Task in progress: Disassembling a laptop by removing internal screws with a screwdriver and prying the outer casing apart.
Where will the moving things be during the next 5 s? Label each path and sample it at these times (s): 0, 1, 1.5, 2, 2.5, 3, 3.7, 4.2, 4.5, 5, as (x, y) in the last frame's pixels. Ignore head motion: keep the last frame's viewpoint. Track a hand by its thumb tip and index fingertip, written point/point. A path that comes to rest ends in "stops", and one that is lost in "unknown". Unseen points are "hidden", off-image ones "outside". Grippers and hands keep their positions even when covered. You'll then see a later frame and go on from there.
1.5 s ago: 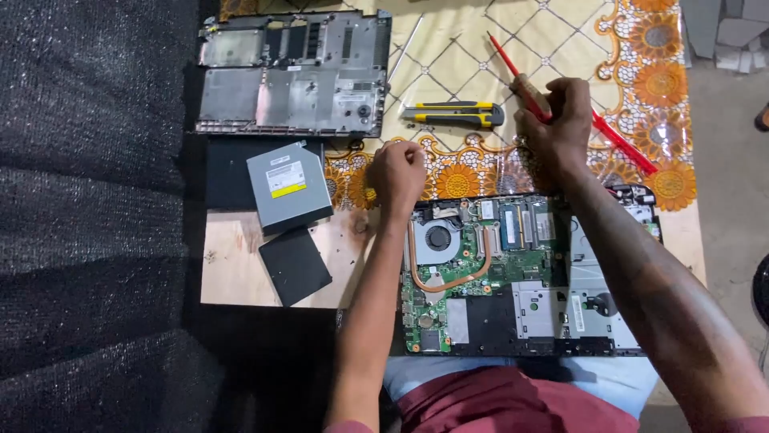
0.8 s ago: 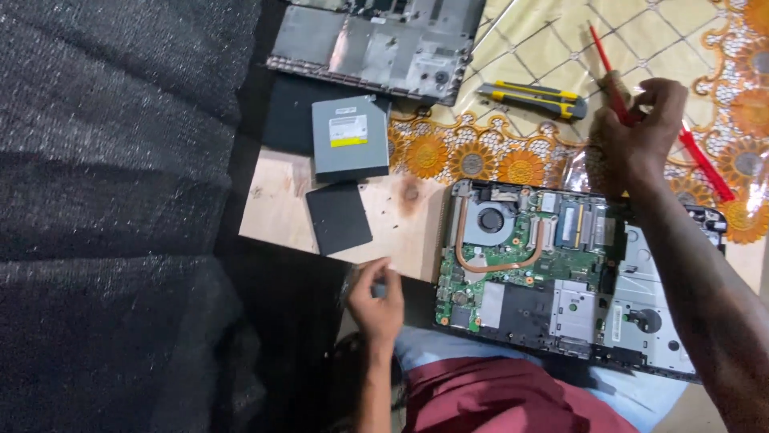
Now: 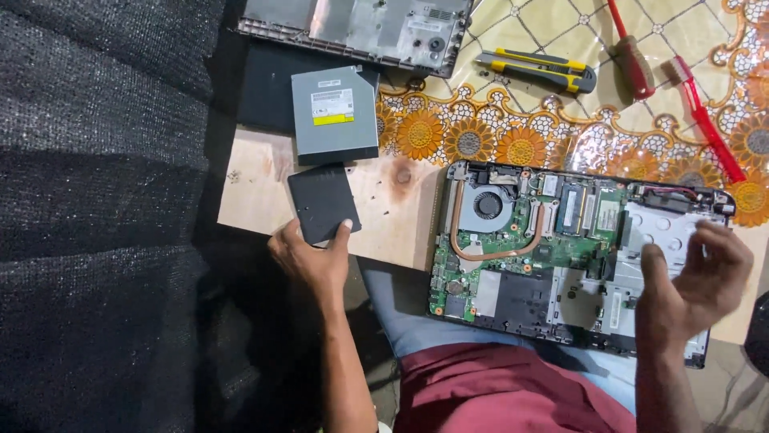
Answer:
red screwdriver: (625, 43) (625, 43) (625, 43) (625, 43) (625, 43) (625, 43) (763, 254) (714, 375) (706, 381) (686, 385)
left hand: (344, 226)/(300, 223) (365, 210)/(369, 192) (376, 198)/(374, 195) (367, 195)/(367, 194) (354, 239)/(353, 234) (518, 313)/(520, 305) (503, 290)/(508, 287) (544, 309)/(545, 307) (541, 312)/(544, 309) (539, 317)/(542, 315)
right hand: (652, 245)/(704, 242) (740, 299)/outside outside outside outside (655, 126)/(664, 108) outside outside outside outside

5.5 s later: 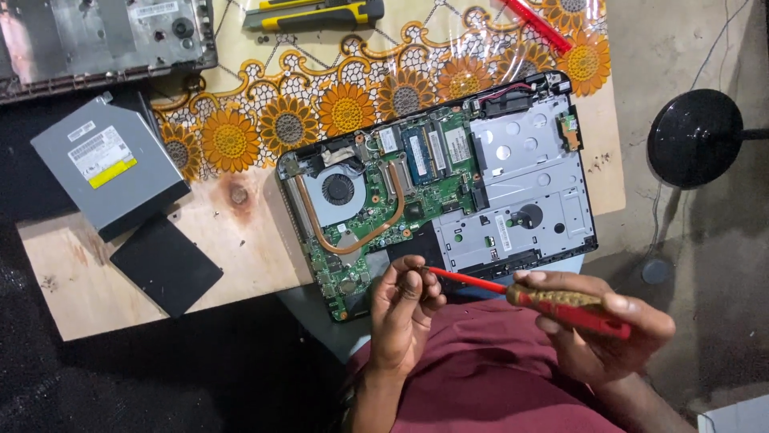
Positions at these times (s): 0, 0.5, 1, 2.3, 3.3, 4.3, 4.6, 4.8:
red screwdriver: (529, 297) (475, 256) (460, 253) (415, 262) (392, 264) (406, 272) (396, 269) (364, 281)
tiny screw: (424, 268) (402, 240) (395, 237) (381, 238) (366, 243) (374, 242) (360, 250) (343, 260)
left hand: (417, 277)/(421, 264) (397, 253)/(386, 233) (403, 240)/(396, 221) (402, 245)/(398, 223) (400, 240)/(394, 223) (398, 241)/(391, 222) (400, 241)/(393, 222) (401, 242)/(389, 218)
right hand: (547, 318)/(615, 303) (497, 275)/(543, 250) (481, 269)/(515, 241) (432, 292)/(447, 282) (423, 292)/(436, 302) (419, 278)/(469, 285) (417, 281)/(449, 284) (420, 300)/(423, 304)

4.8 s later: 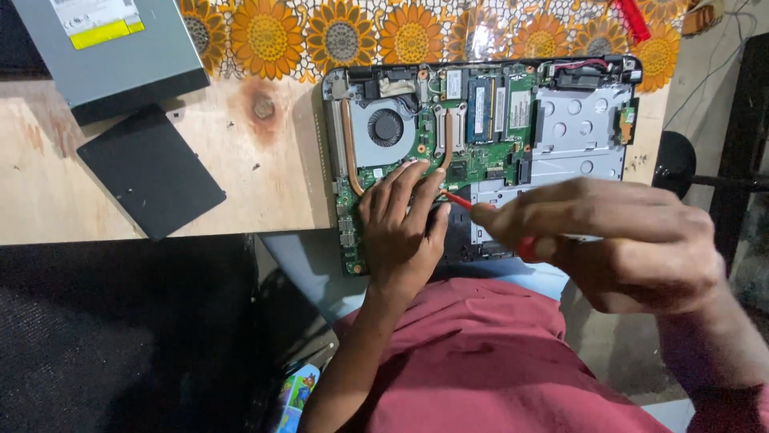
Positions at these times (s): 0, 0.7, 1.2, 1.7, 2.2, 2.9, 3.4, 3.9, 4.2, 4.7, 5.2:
red screwdriver: (487, 216) (491, 229) (474, 207) (490, 206) (506, 194) (479, 205) (466, 199) (468, 196) (464, 205) (482, 215) (470, 214)
left hand: (441, 200)/(440, 170) (420, 216)/(409, 188) (378, 239)/(330, 209) (377, 240)/(331, 212) (387, 242)/(325, 210) (393, 243)/(333, 208) (392, 243)/(333, 208) (394, 243)/(334, 207) (391, 243)/(332, 208) (391, 247)/(332, 209) (396, 249)/(333, 209)
right hand: (545, 248)/(538, 255) (475, 242)/(516, 238) (510, 239)/(520, 219) (510, 226)/(525, 242) (473, 226)/(512, 233) (521, 228)/(511, 220) (523, 226)/(487, 201) (541, 216)/(492, 188) (527, 234)/(476, 199) (524, 232)/(511, 206) (515, 230)/(498, 197)

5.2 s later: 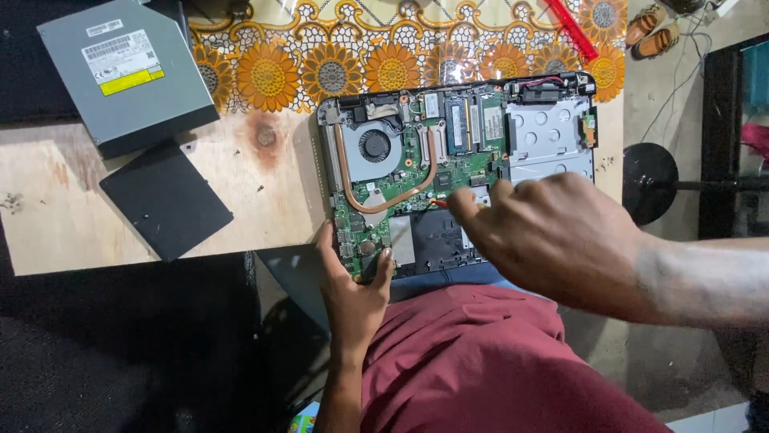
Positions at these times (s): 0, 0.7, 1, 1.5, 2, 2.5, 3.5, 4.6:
red screwdriver: (449, 206) (451, 201) (456, 200) (462, 202) (592, 201) (619, 135) outside outside
opened laptop with exposed motherboard: (459, 178) (459, 178) (459, 178) (459, 178) (459, 178) (459, 178) (478, 179) (475, 177)
left hand: (390, 254)/(331, 223) (423, 195)/(405, 173) (416, 192)/(410, 172) (416, 194)/(408, 174) (427, 204)/(422, 164) (431, 206)/(420, 172) (399, 249)/(338, 231) (397, 238)/(331, 210)
right hand: (493, 222)/(475, 194) (501, 214)/(465, 191) (509, 218)/(467, 203) (501, 219)/(494, 217) (609, 215)/(596, 188) (616, 156)/(635, 139) (534, 27)/outside (570, 176)/(594, 156)

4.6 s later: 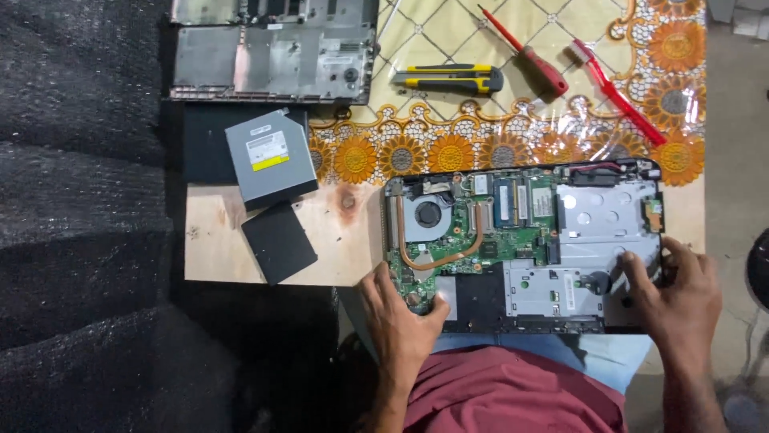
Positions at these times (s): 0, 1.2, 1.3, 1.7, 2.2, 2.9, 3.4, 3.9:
opened laptop with exposed motherboard: (524, 249) (480, 246) (479, 253) (474, 260) (490, 255) (491, 269) stops
left hand: (437, 296)/(384, 264) (403, 296)/(358, 265) (401, 300)/(355, 270) (400, 306)/(354, 275) (390, 300)/(358, 273) (357, 299)/(354, 278) (361, 292)/(354, 276) (360, 292)/(353, 275)
right hand: (630, 260)/(663, 241) (611, 266)/(626, 259) (616, 262)/(625, 256) (628, 256)/(631, 243) (657, 251)/(656, 242) stops

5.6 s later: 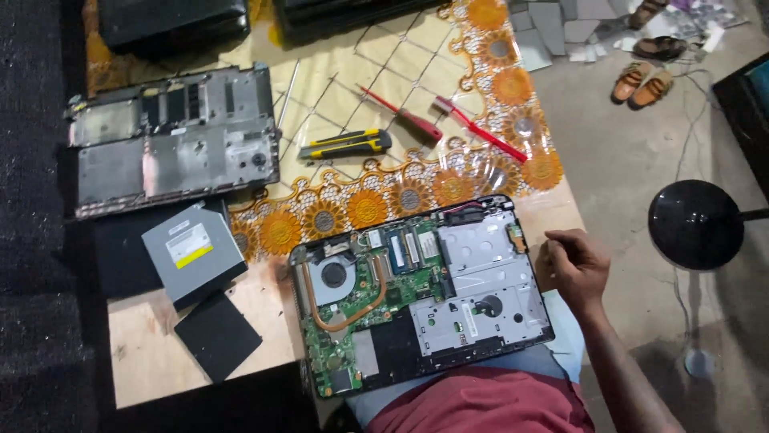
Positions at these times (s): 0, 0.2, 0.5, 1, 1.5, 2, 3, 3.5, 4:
black laptop bottom casing: (174, 138) (174, 138) (174, 138) (181, 139) (171, 138) (168, 133) (275, 259) (375, 315) (390, 329)
left hand: outside/(528, 418) outside (584, 370)/(590, 309) (276, 193)/(268, 138) (246, 187)/(235, 144) (219, 180)/(221, 140) (246, 428)/(266, 392) unknown
right hand: (557, 240)/(548, 232) (557, 241)/(548, 233) (559, 241)/(552, 234) (562, 242)/(554, 231) (565, 243)/(557, 230) (559, 244)/(551, 237) (528, 248)/(522, 221) (502, 327)/(509, 289) (506, 336)/(511, 302)

